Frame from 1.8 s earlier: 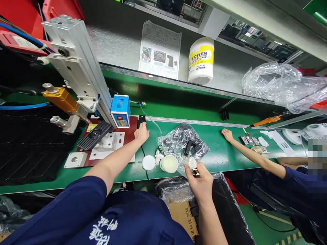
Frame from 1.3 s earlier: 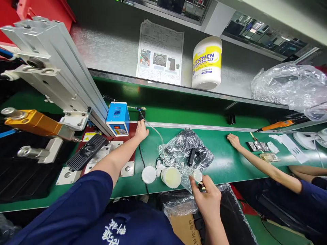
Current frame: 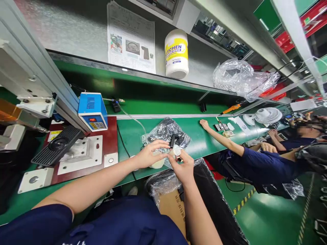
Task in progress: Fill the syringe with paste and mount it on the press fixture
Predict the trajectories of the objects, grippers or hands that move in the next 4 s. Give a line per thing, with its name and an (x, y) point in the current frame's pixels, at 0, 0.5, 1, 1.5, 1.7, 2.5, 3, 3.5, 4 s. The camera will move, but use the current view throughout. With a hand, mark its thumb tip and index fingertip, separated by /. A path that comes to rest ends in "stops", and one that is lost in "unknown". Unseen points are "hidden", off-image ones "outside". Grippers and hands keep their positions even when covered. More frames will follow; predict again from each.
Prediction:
translucent syringe barrel: (176, 151) (177, 157) (161, 147) (142, 150) (130, 155) (133, 160) stops
wooden-handled palette knife: (179, 159) (184, 170) (213, 185) (198, 186) (194, 185) (193, 191) (195, 191) stops
left hand: (166, 154)/(170, 149) (178, 165)/(179, 158) (162, 144)/(164, 142) (147, 154)/(145, 149) (137, 160)/(134, 155) (136, 163)/(136, 160) stops
right hand: (169, 155)/(171, 158) (174, 165)/(174, 162) (239, 190)/(220, 176) (223, 195)/(201, 179) (217, 194)/(196, 180) (216, 200)/(195, 189) (218, 202)/(198, 191) stops

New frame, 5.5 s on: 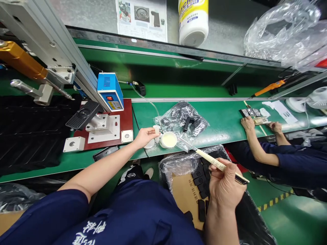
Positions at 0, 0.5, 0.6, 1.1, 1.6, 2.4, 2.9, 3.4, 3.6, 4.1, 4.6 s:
translucent syringe barrel: (156, 131) (180, 133) (183, 134) (184, 144) (182, 146) (185, 146) (187, 146) (187, 145) (188, 146) (191, 145) (194, 144)
wooden-handled palette knife: (212, 160) (251, 143) (250, 139) (223, 126) (207, 131) (233, 129) (216, 132) (249, 129) (215, 133) (253, 128) (257, 129)
left hand: (160, 135)/(160, 132) (181, 140)/(182, 139) (183, 143)/(184, 140) (183, 152)/(186, 146) (184, 155)/(187, 150) (186, 156)/(189, 154) (186, 156)/(189, 154) (187, 155)/(189, 154) (187, 156)/(189, 154) (191, 155)/(194, 153) (193, 155)/(196, 153)
right hand: (231, 163)/(221, 161) (278, 140)/(273, 142) (280, 133)/(273, 136) (230, 112)/(230, 116) (213, 116)/(218, 120) (242, 111)/(247, 116) (229, 116)/(234, 120) (261, 110)/(265, 114) (226, 119)/(232, 120) (265, 109)/(269, 113) (266, 111)/(269, 116)

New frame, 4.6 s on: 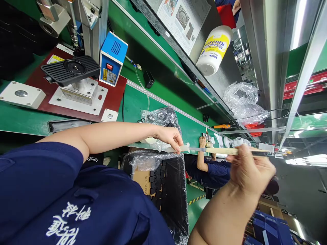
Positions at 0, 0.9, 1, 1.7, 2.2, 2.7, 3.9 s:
wooden-handled palette knife: (227, 151) (221, 150) (209, 147) (222, 151) (214, 149) (230, 155) (235, 157)
right hand: (236, 143)/(235, 146) (230, 140)/(230, 143) (223, 139)/(223, 142) (237, 144)/(237, 147) (232, 143)/(229, 148) (235, 145)/(234, 148) (246, 151)/(244, 154)

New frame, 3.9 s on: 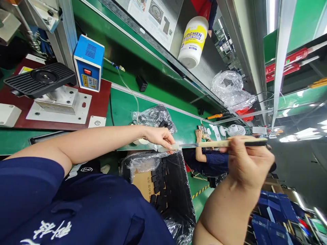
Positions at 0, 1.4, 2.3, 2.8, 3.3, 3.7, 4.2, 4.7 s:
translucent syringe barrel: (174, 146) (175, 144) (174, 143) (171, 142) (167, 145) (165, 143) (161, 140) (158, 139)
wooden-handled palette knife: (220, 144) (221, 144) (206, 139) (208, 143) (209, 146) (204, 145) (187, 142) (190, 139)
left hand: (173, 153)/(175, 154) (172, 152)/(175, 152) (170, 150)/(173, 150) (167, 146)/(171, 143) (164, 149)/(166, 151) (162, 146)/(166, 145) (160, 144)/(163, 140) (158, 142)/(161, 138)
right hand: (228, 136)/(227, 139) (240, 134)/(237, 139) (216, 130)/(213, 136) unknown

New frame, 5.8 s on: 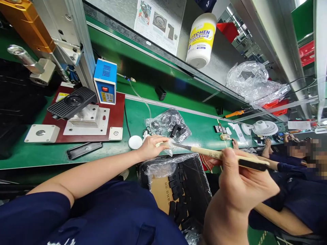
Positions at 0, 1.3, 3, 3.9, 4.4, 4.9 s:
translucent syringe barrel: (168, 144) (168, 146) (162, 143) (149, 152) (149, 152) (153, 154)
wooden-handled palette knife: (214, 154) (205, 152) (188, 167) (159, 160) (175, 160) (168, 158)
left hand: (169, 147)/(170, 142) (169, 148)/(170, 144) (161, 149)/(162, 147) (150, 155)/(153, 150) (150, 154)/(152, 149) (154, 155)/(156, 152)
right hand: (224, 149)/(222, 152) (206, 147)/(204, 150) (190, 171)/(191, 169) (159, 165)/(156, 161) (177, 166)/(178, 163) (174, 161)/(173, 161)

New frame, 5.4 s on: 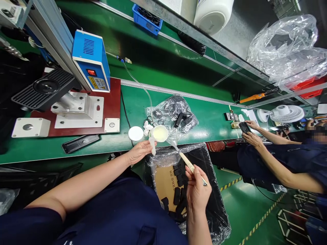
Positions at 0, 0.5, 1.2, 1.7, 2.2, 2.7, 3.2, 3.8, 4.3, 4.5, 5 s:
translucent syringe barrel: (153, 145) (153, 145) (154, 145) (154, 146) (154, 145) (145, 140) (149, 140) (154, 145) (155, 140) (155, 139) (158, 140)
wooden-handled palette knife: (188, 162) (175, 167) (178, 156) (171, 151) (181, 165) (195, 162) (201, 166) (207, 183) (201, 180) stops
left hand: (153, 147)/(156, 144) (154, 147)/(157, 143) (155, 147)/(158, 143) (155, 148)/(158, 144) (155, 147)/(157, 143) (145, 139)/(147, 137) (148, 140)/(153, 136) (153, 147)/(157, 143) (153, 147)/(153, 141) (155, 147)/(154, 140) (158, 148)/(157, 141)
right hand: (195, 168)/(194, 166) (178, 176)/(176, 169) (185, 162)/(185, 161) (175, 165)/(172, 159) (189, 183)/(183, 175) (201, 171)/(202, 167) (217, 176)/(216, 174) (222, 193)/(222, 189) (214, 191)/(217, 190) (211, 189)/(215, 188) (212, 192)/(216, 190)

